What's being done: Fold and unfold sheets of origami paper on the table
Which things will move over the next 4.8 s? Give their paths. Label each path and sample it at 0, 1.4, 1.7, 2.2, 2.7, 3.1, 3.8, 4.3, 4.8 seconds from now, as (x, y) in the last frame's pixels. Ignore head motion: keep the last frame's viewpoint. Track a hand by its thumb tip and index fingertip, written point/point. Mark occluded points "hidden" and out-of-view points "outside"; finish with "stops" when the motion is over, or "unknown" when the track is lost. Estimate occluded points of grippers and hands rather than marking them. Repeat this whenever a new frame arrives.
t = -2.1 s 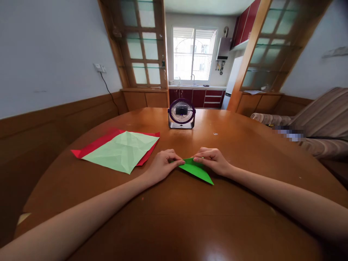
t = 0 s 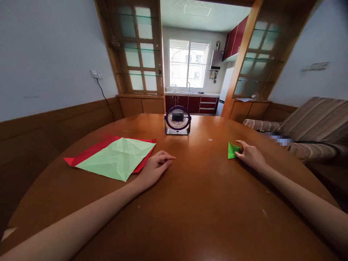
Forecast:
pale green paper sheet: (119, 158) (119, 158) (118, 158) (126, 161) (138, 160) (153, 161) (167, 167) (174, 171) (174, 171)
red paper sheet: (100, 147) (100, 147) (100, 147) (105, 149) (113, 151) (123, 154) stops
left hand: (172, 161)/(176, 161) (145, 142)/(146, 140) (152, 156)/(145, 146) (155, 158)/(154, 151) (159, 159)/(161, 156) (168, 165)/(172, 165) (171, 175)/(176, 162) (176, 178)/(177, 160) (167, 167)/(162, 153)
right hand: (236, 152)/(236, 142) (185, 156)/(185, 154) (179, 161)/(178, 160) (180, 161)/(179, 160) (181, 161)/(177, 157) (184, 166)/(176, 165) (196, 163)/(188, 167) (183, 176)/(180, 158) (184, 173)/(184, 155)

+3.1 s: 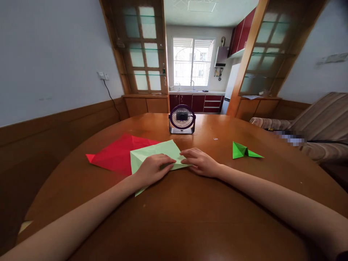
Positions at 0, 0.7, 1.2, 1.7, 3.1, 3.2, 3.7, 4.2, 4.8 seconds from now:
pale green paper sheet: (158, 160) (172, 166) (179, 170) (178, 171) (183, 175) (184, 174) (185, 169) (189, 166) (189, 157)
left hand: (173, 164)/(177, 164) (176, 175)/(180, 161) (181, 178)/(181, 160) (171, 167)/(166, 152) (178, 169)/(177, 158) (182, 178)/(183, 163) (177, 194)/(188, 170) (177, 184)/(181, 176) (171, 164)/(170, 169)
right hand: (189, 166)/(180, 164) (201, 163)/(193, 167) (188, 176)/(185, 157) (189, 173)/(189, 154) (198, 173)/(196, 153) (198, 172)/(197, 153) (202, 168)/(202, 152) (210, 165)/(206, 153) (217, 177)/(206, 162)

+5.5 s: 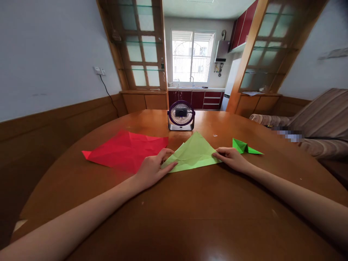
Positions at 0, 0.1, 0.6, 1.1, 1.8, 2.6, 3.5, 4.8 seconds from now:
left hand: (175, 162)/(172, 154) (174, 160)/(171, 152) (170, 162)/(169, 151) (173, 163)/(177, 157) (199, 160)/(200, 151) unknown
right hand: (213, 154)/(217, 161) (213, 154)/(212, 156) (213, 158)/(206, 151) (212, 160)/(205, 160) (213, 159)/(206, 160) (203, 154)/(197, 154) (221, 163)/(219, 165) (219, 163)/(218, 164)

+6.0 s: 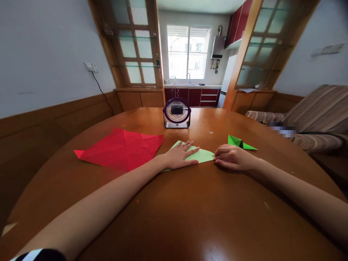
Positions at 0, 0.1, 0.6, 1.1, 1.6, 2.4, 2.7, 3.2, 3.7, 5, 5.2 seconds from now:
pale green paper sheet: (186, 154) (187, 154) (186, 154) (186, 155) (184, 153) (178, 146) (182, 156) (188, 158) (191, 163) (190, 153) (194, 150)
left hand: (199, 163)/(199, 148) (197, 163)/(199, 149) (179, 166)/(181, 150) (172, 164)/(170, 147) (171, 161)/(173, 150) (170, 159)/(177, 155) (177, 165)/(182, 162) (178, 172)/(182, 162) (185, 190)/(191, 172) (177, 174)/(183, 162) (174, 164)/(177, 160)
right hand: (218, 162)/(216, 165) (220, 160)/(222, 165) (223, 158)/(230, 164) (219, 153)/(222, 159) (203, 156)/(200, 153) (200, 150)/(196, 137) (206, 163)/(197, 162) (218, 154)/(209, 153) (209, 170)/(197, 160) (216, 158)/(212, 162) unknown

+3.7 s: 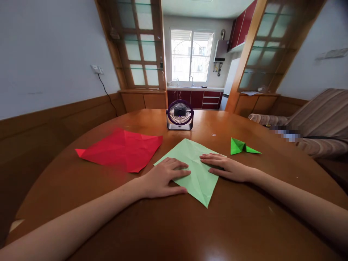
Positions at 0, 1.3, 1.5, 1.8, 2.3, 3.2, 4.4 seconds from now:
pale green paper sheet: (193, 165) (191, 154) (196, 152) (195, 151) (192, 156) stops
left hand: (186, 192)/(193, 174) (178, 176)/(185, 163) (176, 165)/(178, 161) (174, 160)/(175, 154) (173, 160)/(172, 151) (205, 161)/(204, 152) (198, 159)/(199, 150)
right hand: (210, 173)/(199, 162) (218, 160)/(214, 164) unknown

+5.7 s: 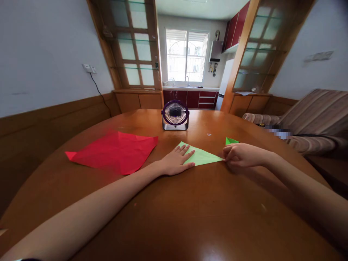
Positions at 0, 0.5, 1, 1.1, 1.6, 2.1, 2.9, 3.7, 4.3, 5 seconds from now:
left hand: (196, 165)/(195, 151) (196, 166)/(194, 150) (178, 171)/(185, 146) (172, 171)/(181, 145) (153, 173)/(166, 145) (148, 175)/(162, 146) (174, 164)/(177, 141) (180, 138)/(189, 152) (180, 166)/(181, 153) (182, 179)/(187, 162)
right hand: (232, 162)/(230, 168) (216, 164)/(209, 166) (215, 165)/(209, 168) (215, 165)/(209, 168) (216, 165)/(209, 168) (215, 165)/(209, 168) (195, 156)/(193, 143) (201, 147)/(201, 148) (213, 157)/(205, 162) (205, 171)/(195, 161)

